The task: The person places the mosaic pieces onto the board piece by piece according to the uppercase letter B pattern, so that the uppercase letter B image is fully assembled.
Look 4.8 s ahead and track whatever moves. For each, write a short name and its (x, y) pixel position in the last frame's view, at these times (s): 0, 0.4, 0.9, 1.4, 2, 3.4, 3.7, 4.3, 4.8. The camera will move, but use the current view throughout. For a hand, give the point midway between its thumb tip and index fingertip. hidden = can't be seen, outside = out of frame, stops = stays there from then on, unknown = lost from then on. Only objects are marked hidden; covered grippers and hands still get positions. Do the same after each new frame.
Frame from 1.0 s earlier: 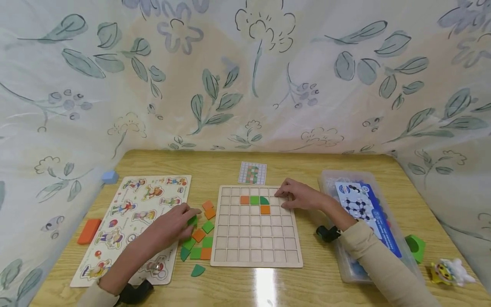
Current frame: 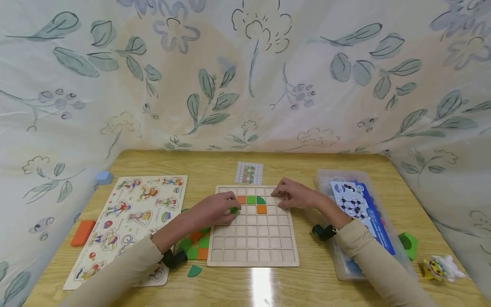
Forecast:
left hand: (239, 215) (244, 213) (244, 210) (243, 210) (230, 212) (202, 218) (206, 209) stops

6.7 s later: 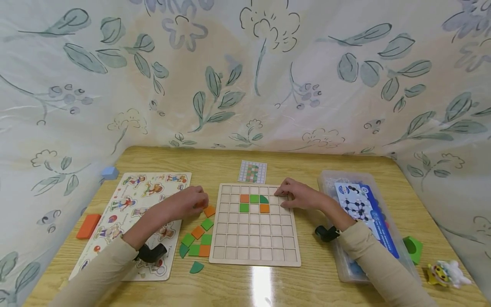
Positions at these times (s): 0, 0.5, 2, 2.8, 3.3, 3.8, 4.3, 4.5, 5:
orange square tile: hidden (226, 210) hidden (243, 217) stops
left hand: (206, 209) (232, 216) (247, 225) (189, 236) (189, 243) (192, 243) (190, 244) (190, 242) (192, 238)

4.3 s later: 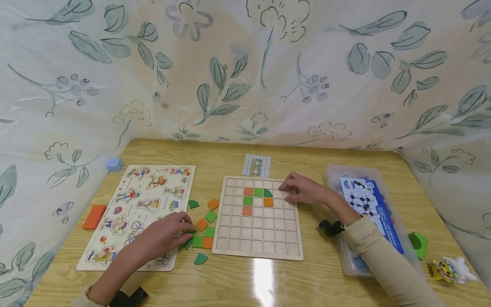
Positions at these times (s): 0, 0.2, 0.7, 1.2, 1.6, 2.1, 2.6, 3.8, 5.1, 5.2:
light green square tile: (189, 232) (189, 231) (194, 228) (195, 226) (195, 226) (195, 226) (195, 226) (206, 225) (256, 210) (256, 211)
left hand: (194, 237) (194, 235) (196, 231) (196, 230) (196, 230) (197, 230) (196, 230) (213, 228) (261, 216) (261, 216)

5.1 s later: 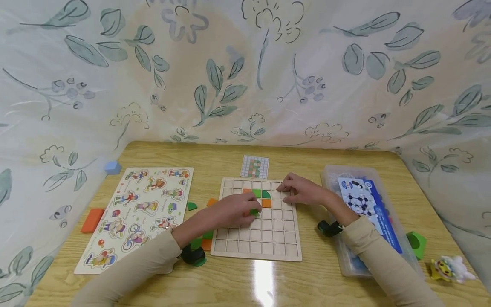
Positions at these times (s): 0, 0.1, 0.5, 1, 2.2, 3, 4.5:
left hand: (259, 217) (259, 217) (260, 216) (260, 217) (208, 217) (196, 212) (199, 209)

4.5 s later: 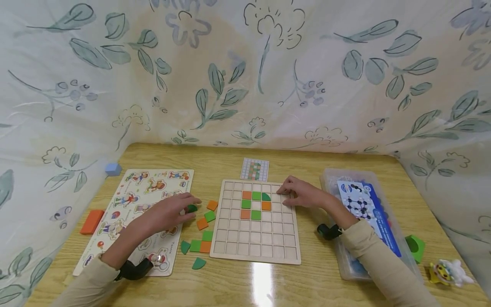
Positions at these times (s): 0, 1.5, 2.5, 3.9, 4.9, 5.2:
dark green quarter-circle tile: (191, 208) (195, 206) (197, 206) (206, 203) (248, 206) (263, 212)
left hand: (199, 211) (201, 210) (202, 211) (211, 206) (253, 208) (268, 214)

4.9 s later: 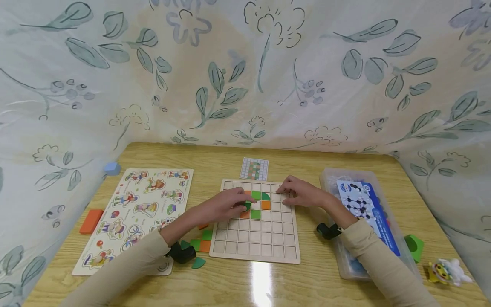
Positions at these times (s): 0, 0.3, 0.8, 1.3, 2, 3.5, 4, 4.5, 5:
dark green quarter-circle tile: (248, 206) (262, 211) (266, 214) hidden hidden (266, 214) stops
left hand: (252, 207) (268, 214) (273, 217) (272, 220) (270, 221) (201, 222) (201, 224) (202, 224) (210, 222)

